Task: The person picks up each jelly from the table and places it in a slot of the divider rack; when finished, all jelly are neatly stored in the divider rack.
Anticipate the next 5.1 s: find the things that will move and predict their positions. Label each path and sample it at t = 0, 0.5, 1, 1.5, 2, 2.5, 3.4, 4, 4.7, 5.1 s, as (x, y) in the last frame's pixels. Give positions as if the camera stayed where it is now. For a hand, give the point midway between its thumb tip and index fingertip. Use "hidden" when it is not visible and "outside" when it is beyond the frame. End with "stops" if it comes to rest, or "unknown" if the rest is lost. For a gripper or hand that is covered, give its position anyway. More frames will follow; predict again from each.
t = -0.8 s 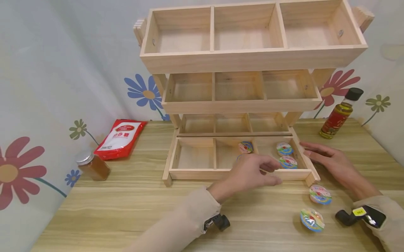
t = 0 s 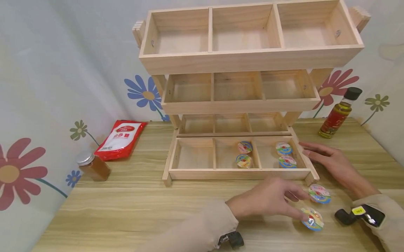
yellow jelly cup: (312, 220) (312, 219) (311, 219) (312, 219) (312, 219) (307, 215) (265, 178) (230, 157) (206, 143) (203, 144)
left hand: (301, 207) (304, 214) (304, 216) (307, 217) (307, 217) (303, 214) (262, 177) (227, 157) (204, 142) (200, 143)

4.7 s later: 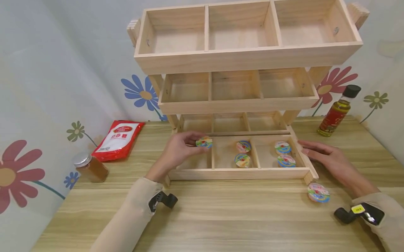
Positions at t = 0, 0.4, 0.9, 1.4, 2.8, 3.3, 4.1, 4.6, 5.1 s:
left hand: (203, 142) (198, 143) (201, 145) (202, 146) (206, 144) (249, 162) (295, 180) (306, 187) (307, 190)

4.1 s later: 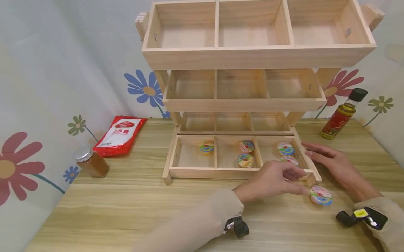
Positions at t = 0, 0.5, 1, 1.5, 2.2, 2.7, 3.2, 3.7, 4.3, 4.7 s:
pink jelly cup: (321, 196) (321, 196) (321, 195) (323, 197) (323, 199) (310, 194) (270, 168) (227, 150) (194, 138) (187, 139)
left hand: (299, 182) (310, 189) (310, 192) (314, 194) (316, 197) (306, 192) (265, 168) (224, 150) (191, 137) (185, 137)

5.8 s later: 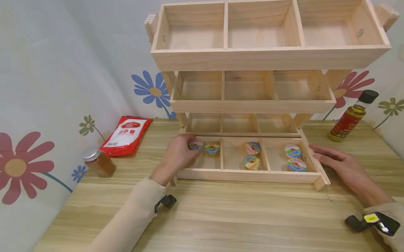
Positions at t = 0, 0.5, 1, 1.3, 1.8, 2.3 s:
pink jelly cup: (196, 145) (198, 147) (198, 148) (198, 149) (199, 153) (204, 157)
left hand: (196, 145) (197, 147) (196, 148) (196, 149) (197, 154) (202, 158)

